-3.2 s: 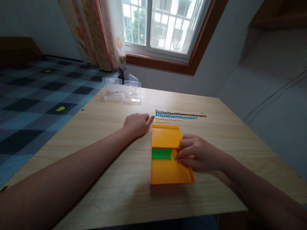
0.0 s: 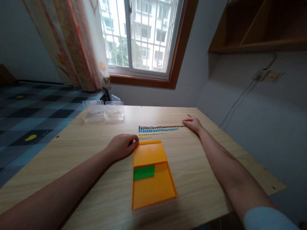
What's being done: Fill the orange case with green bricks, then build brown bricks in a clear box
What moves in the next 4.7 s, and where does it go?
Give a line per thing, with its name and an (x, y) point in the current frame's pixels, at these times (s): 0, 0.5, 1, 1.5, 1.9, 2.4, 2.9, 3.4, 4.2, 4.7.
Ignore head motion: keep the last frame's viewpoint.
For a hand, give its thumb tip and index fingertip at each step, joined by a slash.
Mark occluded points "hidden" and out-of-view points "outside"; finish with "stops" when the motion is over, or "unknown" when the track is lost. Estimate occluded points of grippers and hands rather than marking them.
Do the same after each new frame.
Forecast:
small green brick: (183, 123) (183, 123) (181, 127) (158, 177) (157, 182) (160, 179) (160, 177) (156, 175) (158, 179) (158, 179)
left hand: (137, 143)/(137, 145) (137, 143)/(137, 146) (137, 141)/(136, 144) (134, 134)/(130, 142) (133, 134)/(127, 143) (133, 135)/(128, 143) (134, 136)/(130, 143) (135, 137)/(132, 144) stops
right hand: (184, 117)/(185, 116) (182, 119)/(184, 118) (181, 128)/(181, 129) (159, 176)/(158, 180) (158, 179)/(156, 181) (166, 179)/(162, 183) (165, 179)/(162, 183) (162, 178)/(156, 179) (162, 175)/(158, 177) (162, 175)/(158, 176)

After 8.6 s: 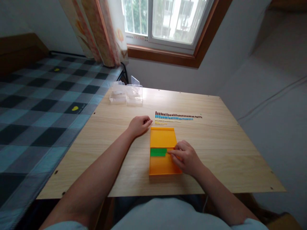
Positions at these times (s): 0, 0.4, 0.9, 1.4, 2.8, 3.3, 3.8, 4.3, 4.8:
small green brick: (201, 114) (201, 114) (201, 114) (201, 114) (201, 112) (201, 113) (194, 144) (171, 156) (168, 154)
right hand: (173, 154)/(168, 153) (171, 155)/(168, 156) (171, 156)/(168, 157) (170, 154)/(168, 156) (198, 112)/(199, 111) (200, 114)/(200, 116) (190, 145)/(188, 151) (172, 156)/(170, 158) (171, 155)/(168, 155)

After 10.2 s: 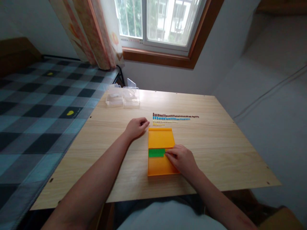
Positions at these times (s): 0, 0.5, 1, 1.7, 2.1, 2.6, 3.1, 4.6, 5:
orange plastic case with yellow label: (162, 151) (162, 151) (161, 151) (165, 153) (165, 161) stops
left hand: (148, 123)/(146, 127) (151, 128)/(150, 129) (150, 129)/(151, 130) (155, 129)/(155, 129) (154, 151)/(155, 148) (154, 173)/(157, 175) (151, 174)/(158, 174) (153, 173)/(158, 169) (153, 172)/(157, 170)
right hand: (168, 154)/(165, 155) (176, 151)/(173, 152) (183, 153)/(179, 154) (185, 140)/(185, 127) (182, 154)/(175, 150) (176, 175)/(168, 159) (176, 178)/(168, 163) (171, 177)/(164, 163) (170, 179)/(163, 163)

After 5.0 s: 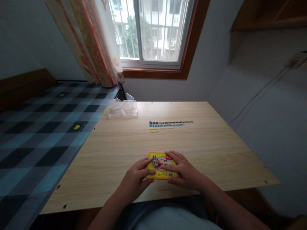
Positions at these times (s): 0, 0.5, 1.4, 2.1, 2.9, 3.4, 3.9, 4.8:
orange plastic case with yellow label: (163, 165) (163, 166) (162, 165) (163, 165) (183, 158) (187, 156) (207, 145) (211, 117)
left hand: (151, 177)/(155, 175) (150, 176)/(157, 166) (153, 176)/(156, 167) (152, 176)/(155, 161) (149, 171)/(152, 161) (149, 170)/(152, 160) (149, 170)/(152, 164) (147, 172)/(150, 164)
right hand: (168, 184)/(161, 168) (168, 182)/(160, 162) (168, 182)/(159, 161) (169, 180)/(161, 159) (188, 178)/(184, 163) (186, 176)/(184, 161) (206, 160)/(208, 149) (210, 125)/(212, 118)

